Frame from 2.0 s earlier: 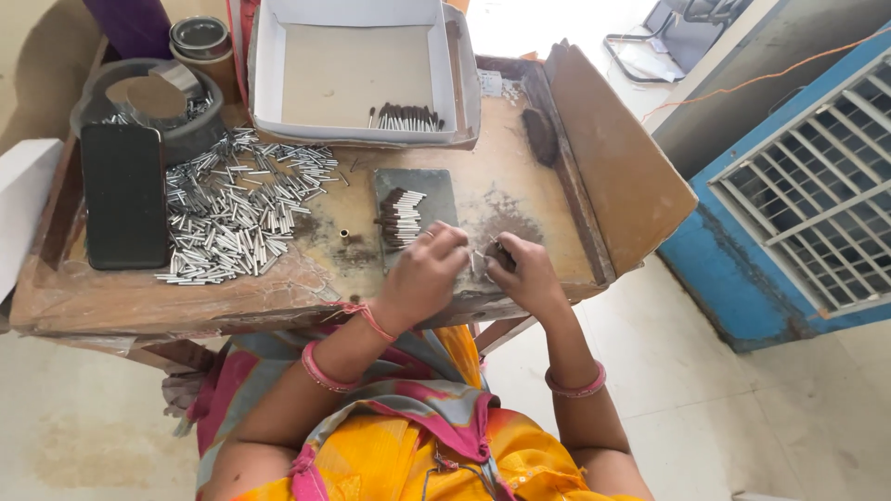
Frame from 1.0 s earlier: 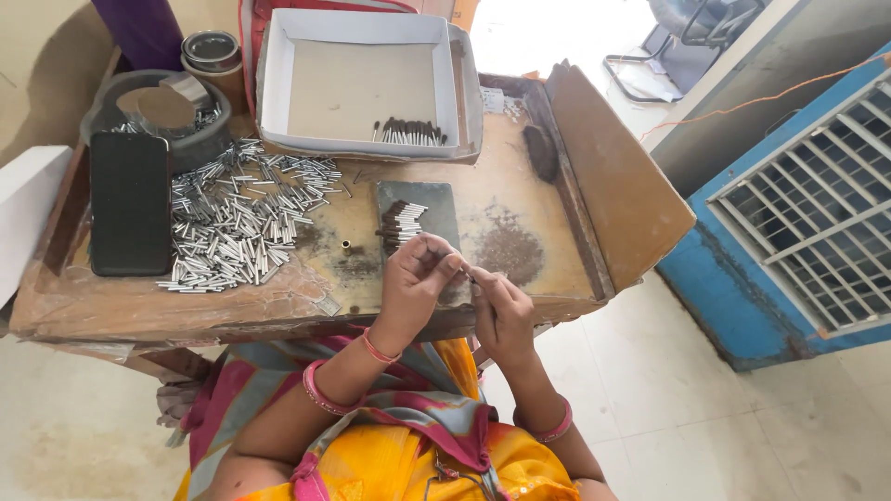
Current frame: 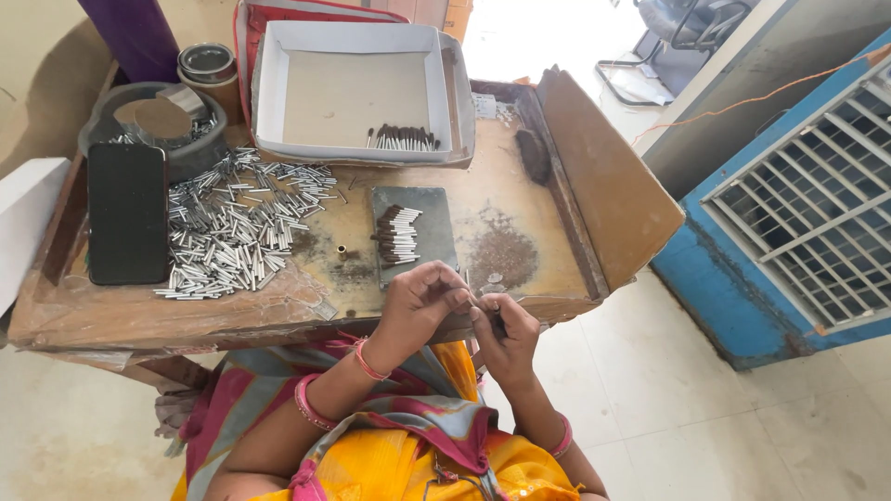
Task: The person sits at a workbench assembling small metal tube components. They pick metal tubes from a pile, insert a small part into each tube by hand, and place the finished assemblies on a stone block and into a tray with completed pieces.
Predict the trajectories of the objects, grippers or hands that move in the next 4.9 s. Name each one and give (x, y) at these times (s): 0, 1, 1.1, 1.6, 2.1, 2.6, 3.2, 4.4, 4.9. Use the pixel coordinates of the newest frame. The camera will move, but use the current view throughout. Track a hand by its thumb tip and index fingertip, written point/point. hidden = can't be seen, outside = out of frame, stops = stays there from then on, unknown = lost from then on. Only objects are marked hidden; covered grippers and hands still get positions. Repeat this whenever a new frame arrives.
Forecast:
thin black rod tool: (494, 321) (485, 328) (486, 327) (475, 283) (508, 306) (492, 310) (473, 316) stops
bristle-tipped metal tube: hidden hidden hidden hidden (485, 300) (451, 281) (454, 292) (462, 304) (463, 297)
left hand: (464, 293)/(462, 290) (463, 302)/(461, 299) (464, 305)/(461, 299) (405, 250)/(401, 237) (477, 306)/(475, 306) (442, 274)/(439, 275) (450, 287)/(446, 284) (455, 299)/(449, 295) (455, 300)/(457, 298)
right hand: (475, 309)/(481, 306) (474, 320)/(475, 317) (475, 319)/(474, 315) (471, 284)/(480, 281) (496, 291)/(496, 286) (463, 298)/(456, 277) (462, 305)/(459, 287) (465, 310)/(469, 305) (466, 307)/(470, 303)

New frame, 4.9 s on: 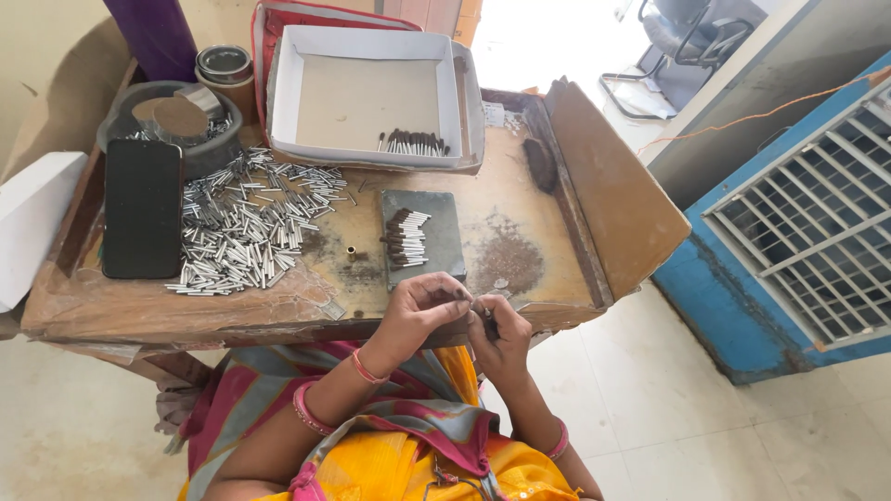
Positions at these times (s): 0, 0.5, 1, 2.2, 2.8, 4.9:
thin black rod tool: (487, 323) (488, 322) (495, 323) (504, 219) stops
left hand: (462, 304)/(465, 301) (446, 280)/(466, 297) (468, 305)/(469, 298) (405, 201)/(405, 202) (387, 178)/(403, 175) (405, 360)/(407, 357)
right hand: (473, 311)/(477, 307) (473, 310)/(477, 307) (474, 311)/(482, 305) (427, 255)/(436, 208) (410, 200)/(408, 183) unknown

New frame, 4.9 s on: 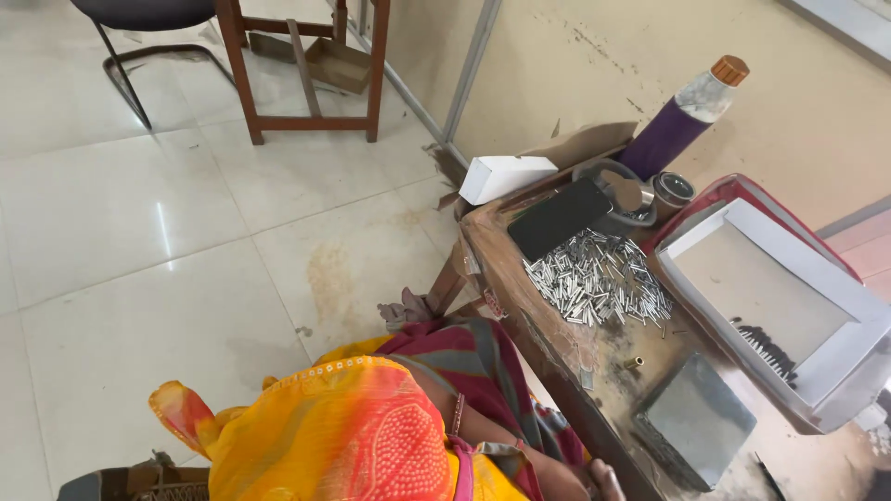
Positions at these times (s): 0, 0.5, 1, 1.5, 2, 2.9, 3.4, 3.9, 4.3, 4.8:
thin black rod tool: (768, 477) (768, 477) (768, 477) (768, 477) (768, 477) (768, 477) (768, 477) outside outside outside
bunch of bristle-tipped metal tubes: hidden (618, 500) (734, 380) (720, 374) (674, 455) (643, 479) (654, 481) (841, 348) (855, 389) hidden
left hand: (580, 489)/(583, 489) outside (737, 383)/(733, 375) (721, 382)/(706, 374) (698, 462)/(693, 452) (651, 499)/(649, 491) outside/(673, 499) (815, 352)/(816, 350) (840, 378)/(829, 374) (836, 342)/(866, 359)

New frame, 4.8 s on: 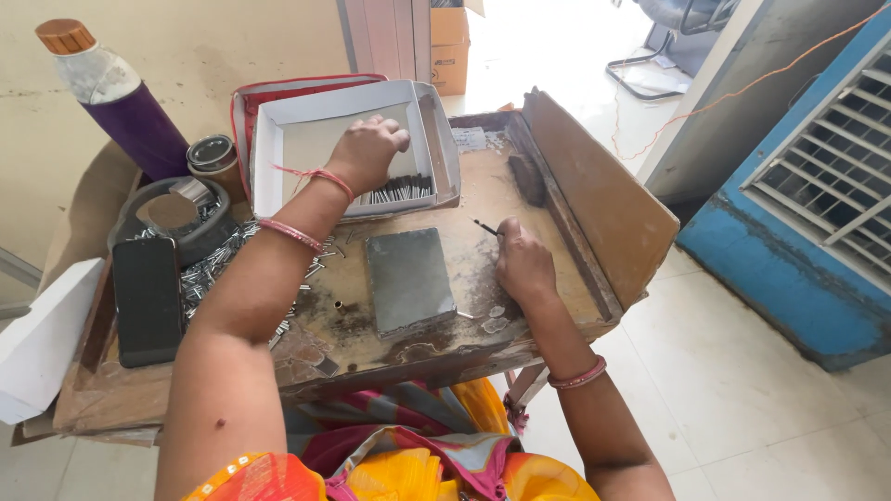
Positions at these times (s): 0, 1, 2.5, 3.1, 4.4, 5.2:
thin black rod tool: (497, 234) (455, 353) (464, 372) (459, 372) (458, 383) (510, 274)
bristle-tipped metal tube: hidden (438, 344) (439, 364) (442, 363) (432, 369) hidden
left hand: (384, 159)/(405, 149) (431, 345)/(431, 341) (430, 373)/(433, 366) (429, 362)/(426, 355) (425, 356)/(426, 361) (403, 168)/(389, 142)
right hand: (501, 241)/(503, 237) (446, 355)/(445, 347) (446, 373)/(446, 367) (445, 368)/(444, 369) (443, 379)/(443, 371) (507, 276)/(513, 265)

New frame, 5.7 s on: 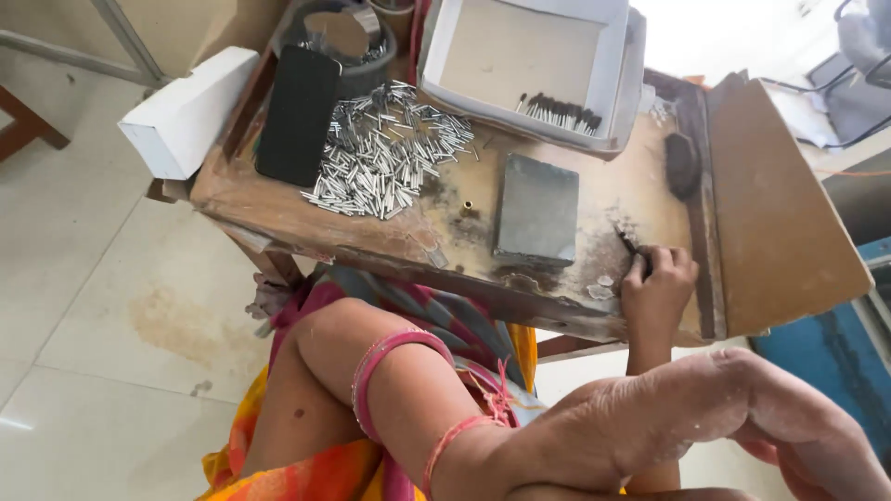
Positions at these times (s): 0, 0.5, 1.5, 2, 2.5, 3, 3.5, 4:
grey stone block: (537, 210) (537, 210) (537, 210) (552, 214) (572, 212) stops
white cardboard tray: (530, 63) (530, 63) (530, 63) (530, 63) (530, 63) (530, 63) (549, 58) (551, 58)
thin black rod tool: (635, 250) (650, 244) (635, 263) (649, 270) stops
right hand: (640, 259)/(641, 252) (647, 253)/(655, 246) (635, 252)/(643, 240) (581, 274)/(595, 238) (605, 262)/(621, 240) (629, 256)/(635, 250) (647, 236)/(651, 230) (643, 150)/(636, 149)

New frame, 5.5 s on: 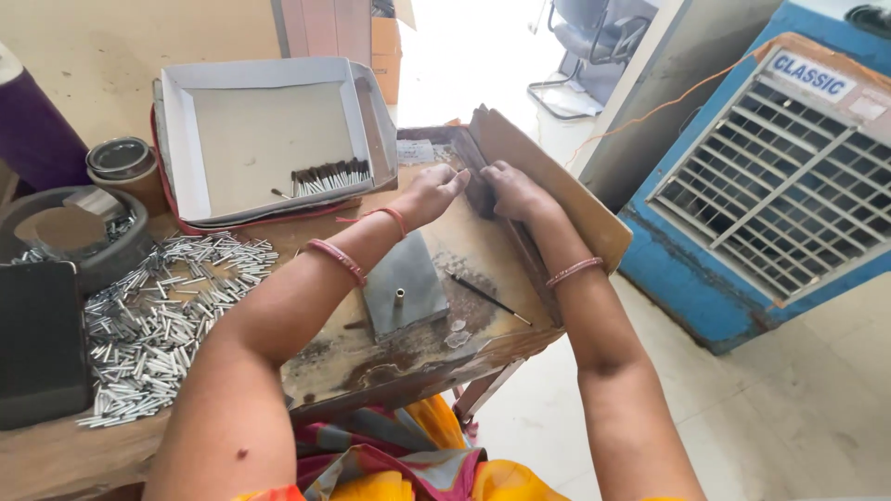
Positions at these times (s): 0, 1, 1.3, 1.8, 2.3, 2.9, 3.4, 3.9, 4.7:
bundle of dark brown bristles: (480, 195) (471, 170) (466, 170) (471, 155) (490, 115) (304, 290) (293, 326) (296, 303) (241, 300)
left hand: (468, 175)/(459, 182) (457, 179)/(450, 156) (469, 193)/(456, 157) (462, 181)/(464, 176) (440, 196)/(470, 177) (231, 328)/(242, 321) (272, 302)/(286, 292) (130, 376)/(115, 373) (124, 364)/(112, 362)
right hand: (501, 206)/(483, 172) (486, 192)/(459, 144) (476, 188)/(466, 166) (470, 167)/(466, 156) (486, 124)/(482, 114) (317, 301)/(297, 275) (317, 337)/(277, 278) (310, 315)/(314, 291) (282, 300)/(212, 317)

